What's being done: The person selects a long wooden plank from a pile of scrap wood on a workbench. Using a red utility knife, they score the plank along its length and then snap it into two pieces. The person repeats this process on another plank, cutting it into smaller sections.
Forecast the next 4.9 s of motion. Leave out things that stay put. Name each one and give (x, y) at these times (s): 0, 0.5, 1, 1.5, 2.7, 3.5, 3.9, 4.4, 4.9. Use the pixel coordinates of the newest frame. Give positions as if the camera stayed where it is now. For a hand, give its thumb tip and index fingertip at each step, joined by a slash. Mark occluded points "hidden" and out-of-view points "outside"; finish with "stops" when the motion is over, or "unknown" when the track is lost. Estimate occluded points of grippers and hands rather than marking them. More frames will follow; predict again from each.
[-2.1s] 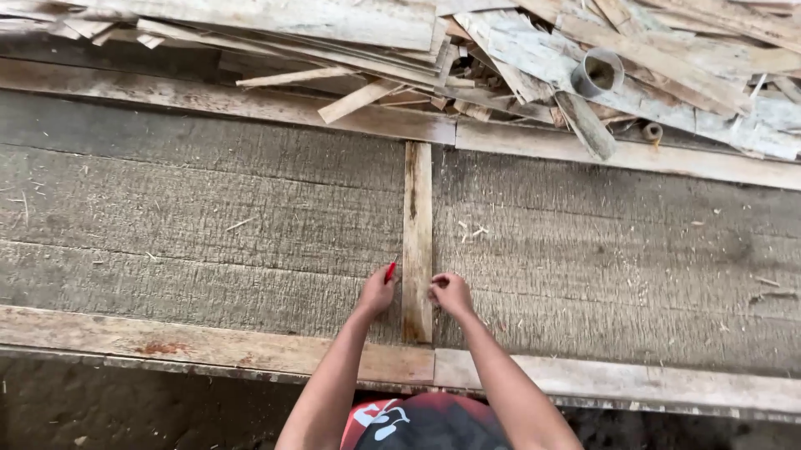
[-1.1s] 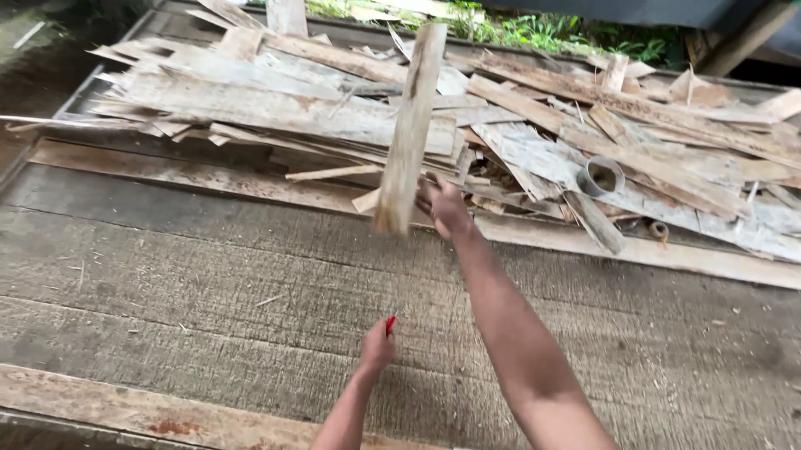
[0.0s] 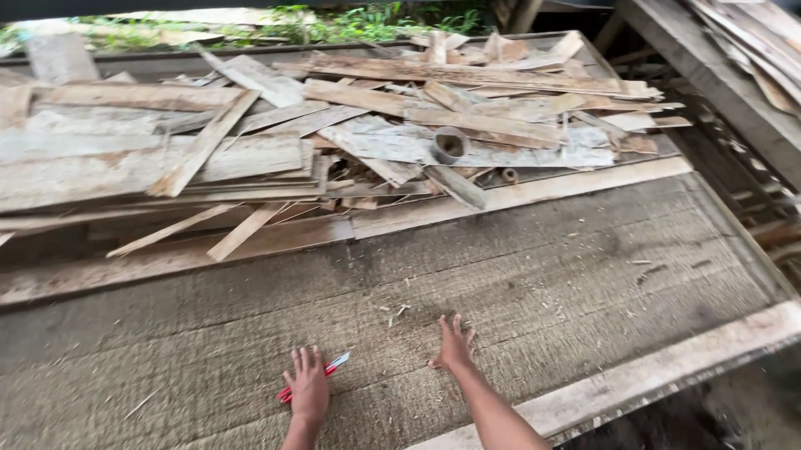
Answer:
red utility knife: (313, 378) (316, 383) (421, 350) (486, 334) (545, 234) (543, 199) stops
left hand: (308, 375)/(316, 344) (328, 386)/(312, 345) (418, 354)/(427, 322) (484, 338)/(484, 314) (549, 245)/(553, 229) (549, 210)/(545, 182) stops
right hand: (430, 363)/(443, 315) (435, 364)/(448, 313) (501, 311)/(495, 312) (600, 300)/(587, 265) (598, 257)/(595, 263) (610, 93)/(618, 93) (614, 96)/(622, 99) (617, 93)/(618, 92) (628, 100)/(626, 97)

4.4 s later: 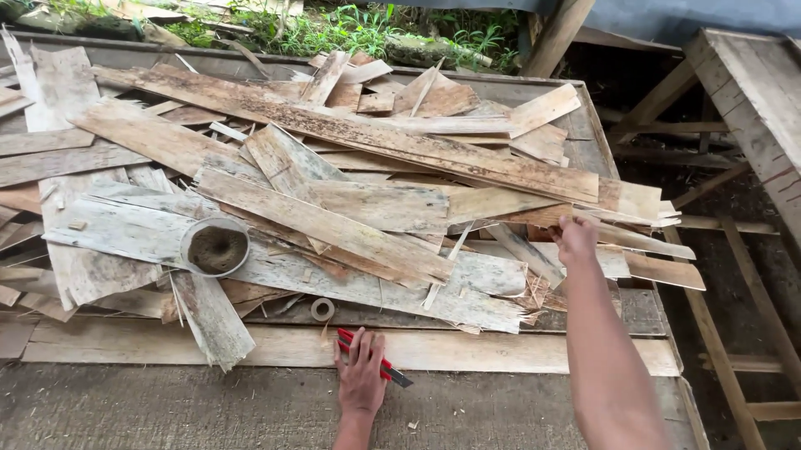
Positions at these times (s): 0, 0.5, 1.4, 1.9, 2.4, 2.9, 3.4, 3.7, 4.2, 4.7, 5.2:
long yellowish plank: (494, 202) (494, 216) (458, 233) (449, 202) (441, 166) (370, 215) (343, 246) (343, 282) stops
long plank with brown speckles: hidden hidden hidden (440, 222) (440, 222) (440, 222) (440, 222) (440, 222) (437, 228) (436, 228) (422, 247)
right hand: (561, 217)/(566, 216) (565, 240)/(566, 233) (471, 267)/(468, 229) (472, 245)/(490, 205) (454, 228)/(484, 202) (430, 285)/(438, 244) (406, 288)/(408, 245) (441, 245)/(434, 210) (439, 243)/(431, 189) (437, 248)/(441, 212) (442, 249)/(455, 223)

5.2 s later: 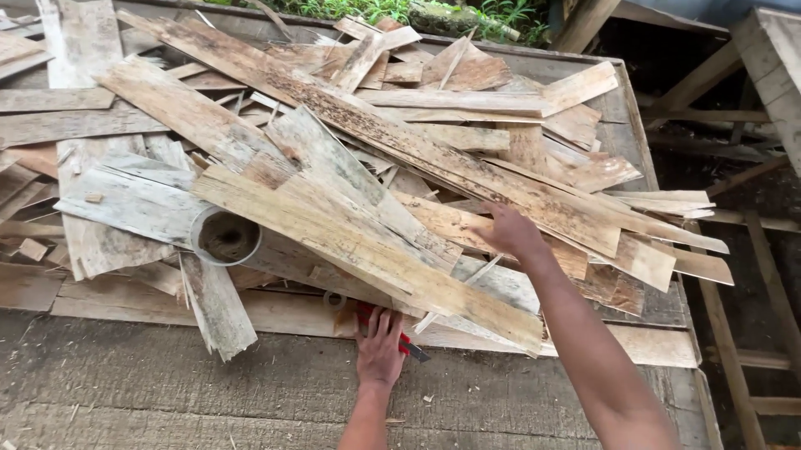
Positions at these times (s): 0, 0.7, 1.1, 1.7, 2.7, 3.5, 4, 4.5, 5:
long plank with brown speckles: (457, 225) (458, 223) (480, 185) (523, 279) (489, 263) stops
short white plank: (583, 249) (583, 249) (583, 249) (583, 249) (576, 231) (530, 179) (471, 204) (435, 182) (426, 185)
small grey wood strip: (565, 251) (565, 251) (565, 251) (565, 251) (564, 229) (585, 181) (578, 181) stops
right hand: (467, 228)/(481, 202) (476, 254)/(484, 211) (492, 209)/(493, 168) (564, 339)/(578, 293) (542, 237)/(541, 234) (543, 177)/(544, 158) (556, 260)/(552, 236) (528, 248)/(521, 232) (550, 257)/(561, 243)

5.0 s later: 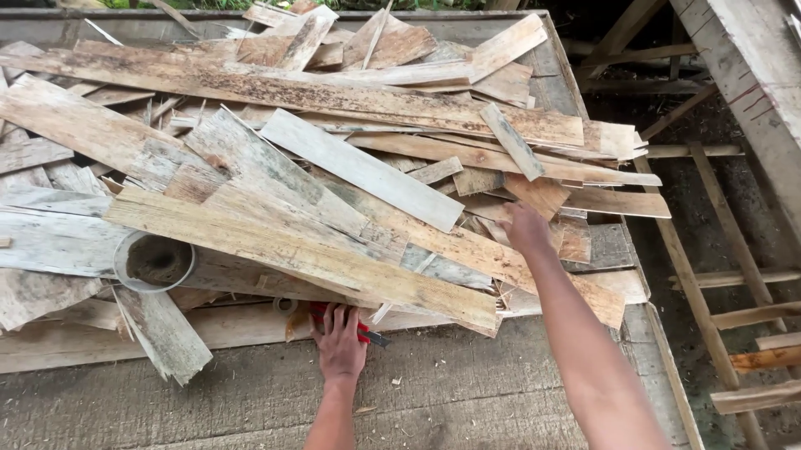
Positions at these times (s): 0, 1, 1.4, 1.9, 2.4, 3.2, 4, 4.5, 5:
red utility knife: (354, 329) (353, 330) (354, 329) (460, 447) (395, 416) (399, 372) (401, 367) (380, 319) (382, 305)
long plank with brown speckles: (438, 239) (438, 239) (438, 239) (438, 239) (438, 239) (442, 242) (487, 231) (481, 280) (518, 287)
short pale tan plank: (491, 210) (502, 229) (552, 307) (477, 384) (338, 192) (297, 168) stops
left hand: (366, 345)/(357, 311) (365, 345)/(357, 312) (359, 342)/(360, 317) (469, 447)/outside (389, 421)/(395, 405) (406, 375)/(411, 342) (407, 372)/(412, 340) (387, 318)/(366, 305) (393, 309)/(372, 292)
right hand: (495, 223)/(503, 207) (525, 241)/(532, 233) (615, 401)/(616, 407) outside (462, 374)/(452, 334) (535, 305)/(533, 248) (588, 292)/(597, 248) (556, 354)/(580, 305) (484, 315)/(499, 270)

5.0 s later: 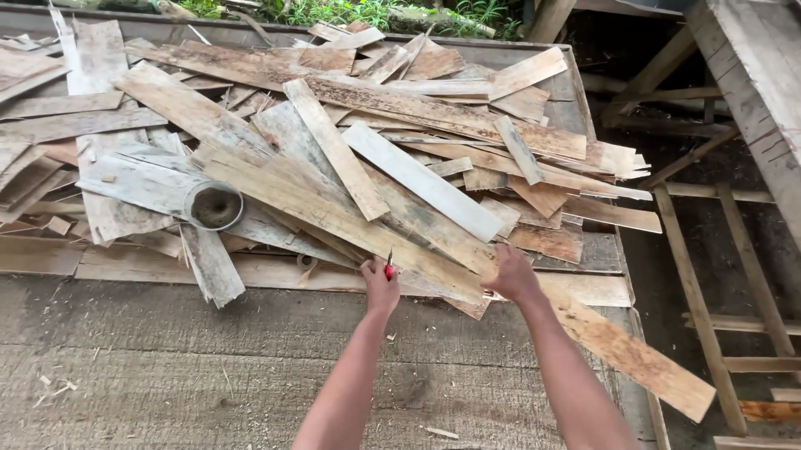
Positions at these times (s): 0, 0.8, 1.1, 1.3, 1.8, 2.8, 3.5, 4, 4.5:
red utility knife: (389, 269) (395, 277) (392, 275) (388, 276) (375, 276) (413, 321) outside outside outside
long yellowish plank: (340, 225) (334, 219) (335, 217) (330, 215) (330, 213) (349, 182) stops
long plank with brown speckles: (513, 278) (493, 303) (521, 326) (512, 338) (500, 317) (461, 340) outside outside outside
left hand: (398, 273)/(382, 258) (402, 283)/(388, 261) (399, 279)/(384, 256) (392, 276)/(391, 267) (380, 274)/(373, 264) (426, 299)/(420, 305) outside outside outside/(314, 438)
right hand: (475, 288)/(493, 252) (469, 314)/(486, 280) (523, 370)/(544, 325) (505, 377)/(535, 332) (481, 335)/(499, 293) (510, 448)/(520, 414) outside outside outside

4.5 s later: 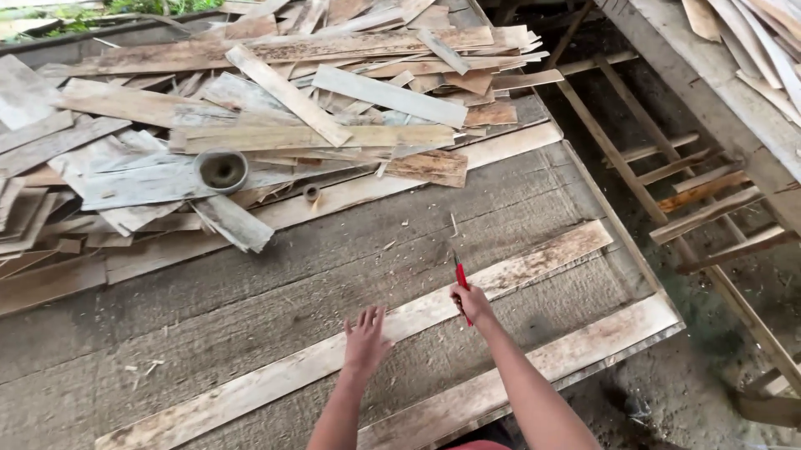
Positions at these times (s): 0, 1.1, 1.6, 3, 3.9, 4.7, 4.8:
red utility knife: (462, 285) (476, 116) (429, 175) (402, 215) (375, 234) (485, 302) (496, 312)
long plank with brown speckles: (369, 337) (373, 331) (373, 331) (373, 331) (373, 331) (328, 340) (325, 343)
short reddish-brown wood piece: (428, 167) (437, 125) (431, 130) stops
left hand: (391, 342)/(385, 307) (427, 286)/(392, 252) (427, 284)/(393, 252) (415, 294)/(386, 260) (414, 288)/(385, 258) (407, 329)/(393, 300) (398, 338)/(383, 306)
right hand: (452, 290)/(452, 295) (463, 119)/(467, 122) (417, 181)/(416, 182) (402, 230)/(405, 227) (380, 247)/(381, 244) (470, 299)/(470, 302) (480, 309)/(480, 313)

